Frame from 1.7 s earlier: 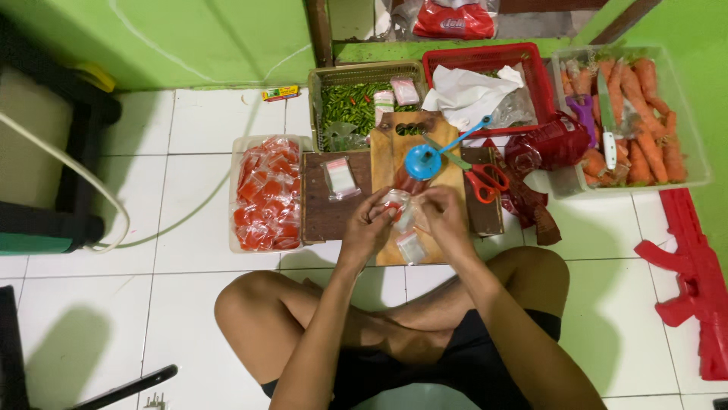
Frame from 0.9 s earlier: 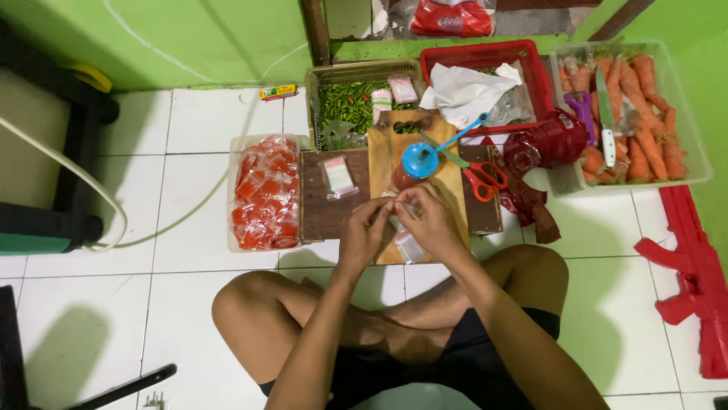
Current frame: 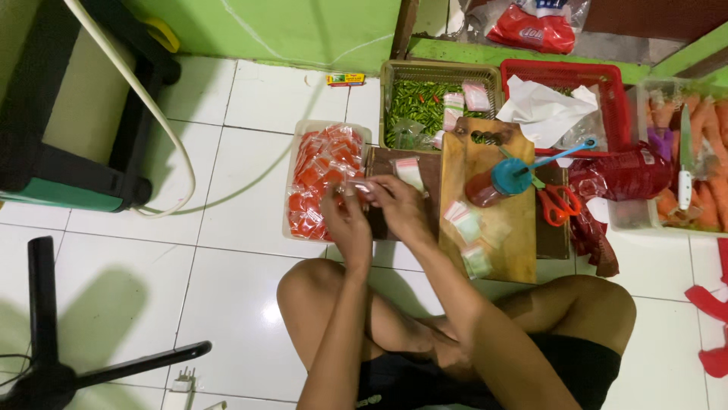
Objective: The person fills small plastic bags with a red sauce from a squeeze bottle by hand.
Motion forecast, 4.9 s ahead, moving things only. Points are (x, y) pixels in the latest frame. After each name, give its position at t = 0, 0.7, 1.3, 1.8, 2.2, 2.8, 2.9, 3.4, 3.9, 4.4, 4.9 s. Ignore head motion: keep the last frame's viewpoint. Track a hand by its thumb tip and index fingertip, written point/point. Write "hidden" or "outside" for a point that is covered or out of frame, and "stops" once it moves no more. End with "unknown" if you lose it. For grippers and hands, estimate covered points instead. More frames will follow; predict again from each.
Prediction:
red sauce squeeze bottle with blue cap: (498, 182) (498, 182) (498, 182) (498, 182) (498, 182) (498, 182) (498, 182) (498, 182) (498, 182) (483, 192) (472, 208)
small clear plastic zip bag: hidden (466, 220) (489, 224) (481, 225) (493, 227) (487, 223) (487, 228) (477, 225) (459, 213) (431, 208) (433, 224)
left hand: (350, 189)/(338, 182) (457, 219)/(455, 226) (494, 219)/(482, 221) (484, 224)/(484, 217) (505, 240)/(496, 228) (491, 229)/(490, 222) (495, 244)/(506, 208) (480, 238)/(483, 220) (471, 221)/(455, 204) (442, 219)/(428, 201) (439, 214)/(442, 214)
right hand: (369, 184)/(365, 180) (478, 229)/(471, 225) (497, 224)/(491, 217) (485, 229)/(486, 219) (499, 229)/(491, 227) (491, 227)/(497, 229) (490, 225)/(498, 229) (485, 231)/(487, 225) (492, 211)/(512, 205) (498, 206)/(490, 174) (483, 196)/(484, 196)

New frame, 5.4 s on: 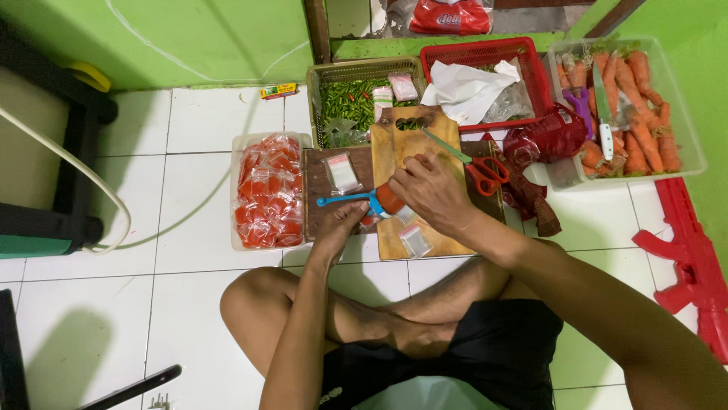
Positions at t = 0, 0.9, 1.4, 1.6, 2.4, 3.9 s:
red sauce squeeze bottle with blue cap: (394, 195) (420, 167) stops
small clear plastic zip bag: (369, 219) (392, 201) (415, 204) (413, 206) (335, 198) hidden
left hand: (366, 204)/(371, 202) (391, 207)/(380, 185) (418, 202)/(414, 192) (422, 203)/(422, 197) (315, 189)/(318, 180) (404, 208)/(402, 201)
right hand: (407, 182)/(402, 185) (416, 193)/(440, 167) (422, 201)/(421, 196) (424, 203)/(424, 198) (342, 190)/(340, 185) (416, 209)/(414, 200)

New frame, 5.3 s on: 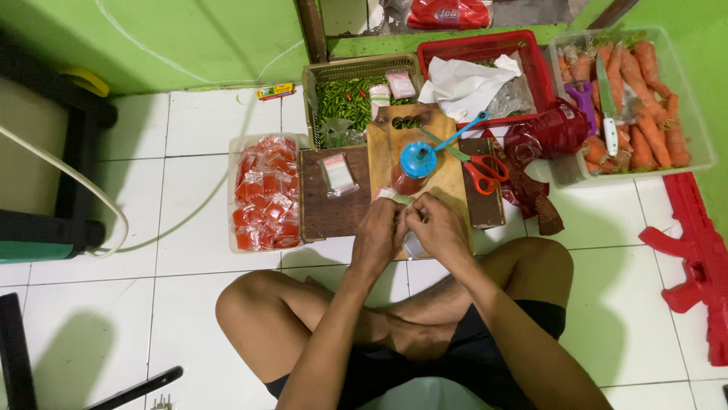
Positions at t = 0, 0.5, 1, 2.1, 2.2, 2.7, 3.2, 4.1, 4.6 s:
red sauce squeeze bottle with blue cap: (414, 167) (414, 167) (414, 167) (408, 180) (401, 186) (388, 200) (390, 202) (412, 172) (412, 172)
small clear plastic zip bag: (402, 216) (405, 216) (395, 214) (362, 202) (366, 206) (361, 222) (363, 226) (388, 206) (402, 213)
left hand: (406, 212)/(402, 210) (408, 228)/(411, 202) (399, 225)/(396, 208) (375, 208)/(360, 194) (378, 211)/(366, 194) (363, 212)/(371, 210) (363, 213)/(371, 211) (393, 211)/(383, 191) (401, 208)/(401, 203)
right hand: (408, 216)/(412, 211) (411, 215)/(412, 216) (398, 219)/(395, 214) (429, 195)/(414, 162) (425, 190)/(408, 167) (401, 184)/(401, 188) (403, 184)/(404, 190) (430, 202)/(437, 188) (409, 205)/(410, 199)

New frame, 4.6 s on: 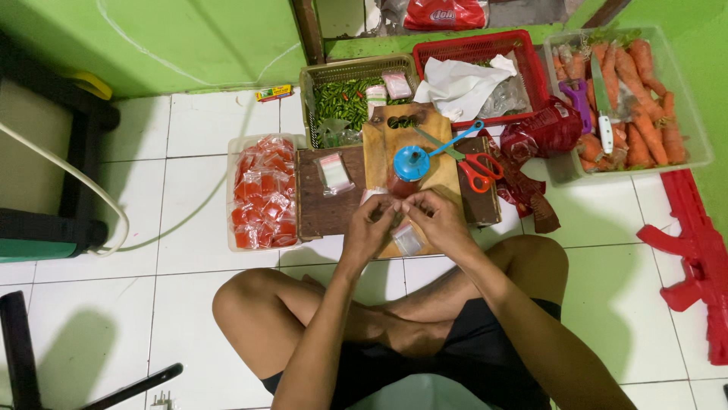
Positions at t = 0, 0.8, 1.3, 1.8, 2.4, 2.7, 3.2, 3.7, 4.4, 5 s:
small clear plastic zip bag: (398, 210) (339, 202) hidden hidden hidden hidden hidden hidden hidden hidden
small clear plastic zip bag: hidden hidden hidden (383, 207) (405, 215) (406, 206) (401, 214) (402, 218) (387, 209) (354, 203)
left hand: (397, 205)/(398, 199) (322, 193)/(328, 190) (284, 195)/(281, 185) (377, 201)/(374, 205) (398, 214)/(398, 205) (406, 211)/(403, 198) (402, 217)/(397, 215) (410, 230)/(408, 203) (394, 215)/(384, 200) (361, 207)/(346, 195)
right hand: (405, 201)/(406, 196) (340, 196)/(346, 191) (304, 187)/(300, 180) (389, 207)/(383, 206) (411, 211)/(410, 203) (409, 210)/(412, 206) (403, 217)/(410, 216) (409, 215)/(416, 212) (395, 213)/(399, 201) (402, 196)/(404, 162)

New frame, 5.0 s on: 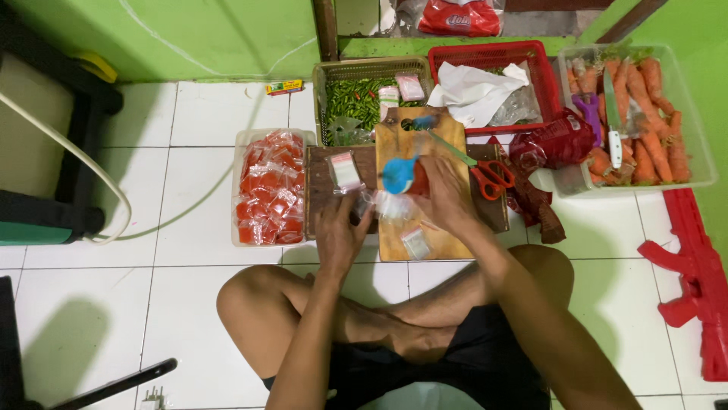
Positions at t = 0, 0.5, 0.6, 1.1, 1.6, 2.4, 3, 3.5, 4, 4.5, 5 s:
red sauce squeeze bottle with blue cap: (412, 178) (390, 189) (387, 193) (385, 201) (386, 203) (433, 167) stops
small clear plastic zip bag: (366, 204) (365, 211) (362, 214) (363, 224) (363, 226) (385, 207) (415, 209) (404, 209) (344, 199) hidden hidden
left hand: (373, 209)/(358, 196) (373, 218)/(365, 199) (362, 212)/(365, 203) (359, 214)/(363, 208) (365, 211)/(366, 205) (384, 207)/(375, 192) (422, 213)/(414, 190) (395, 201)/(402, 199) (328, 189)/(335, 188) (306, 195)/(308, 183) (397, 207)/(390, 210)
right hand: (413, 200)/(417, 166) (410, 175)/(397, 172) (402, 178)/(392, 175) (398, 185)/(395, 190) (397, 187)/(397, 190) (415, 189)/(436, 163) (426, 202)/(427, 195) (416, 208)/(415, 203) (347, 192)/(346, 187) (341, 190)/(338, 187) (401, 209)/(392, 202)

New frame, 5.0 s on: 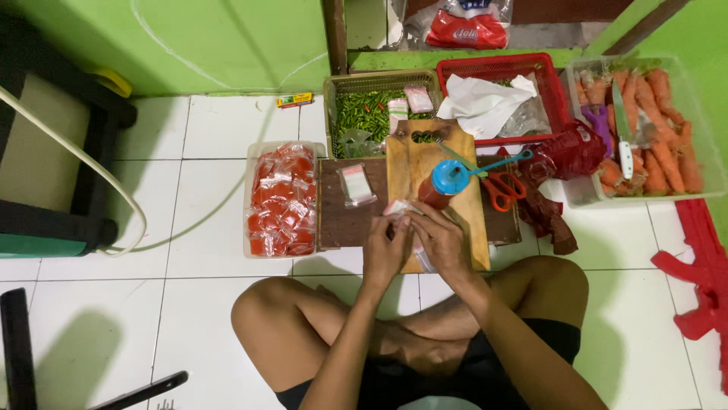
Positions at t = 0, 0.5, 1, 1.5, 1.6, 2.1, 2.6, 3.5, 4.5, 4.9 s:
red sauce squeeze bottle with blue cap: (444, 183) (444, 183) (444, 183) (444, 183) (444, 183) (444, 183) (444, 183) (420, 199) (406, 212) (430, 182)
small clear plastic zip bag: (405, 219) (422, 223) (426, 224) (427, 224) (426, 223) (424, 230) (418, 227) (387, 215) (380, 234) (377, 218)
left hand: (409, 221)/(401, 224) (420, 225)/(418, 220) (425, 222)/(412, 204) (431, 229)/(424, 231) (427, 229)/(422, 229) (433, 240)/(431, 221) (421, 237)/(423, 215) (392, 224)/(381, 207) (380, 222)/(386, 223) (364, 208)/(373, 208)
right hand: (413, 222)/(404, 215) (427, 225)/(423, 214) (432, 222)/(431, 218) (429, 227)/(435, 227) (428, 227)/(437, 228) (429, 229)/(433, 229) (424, 229)/(421, 222) (439, 201)/(425, 182) (420, 195)/(418, 200) (427, 205)/(434, 166)

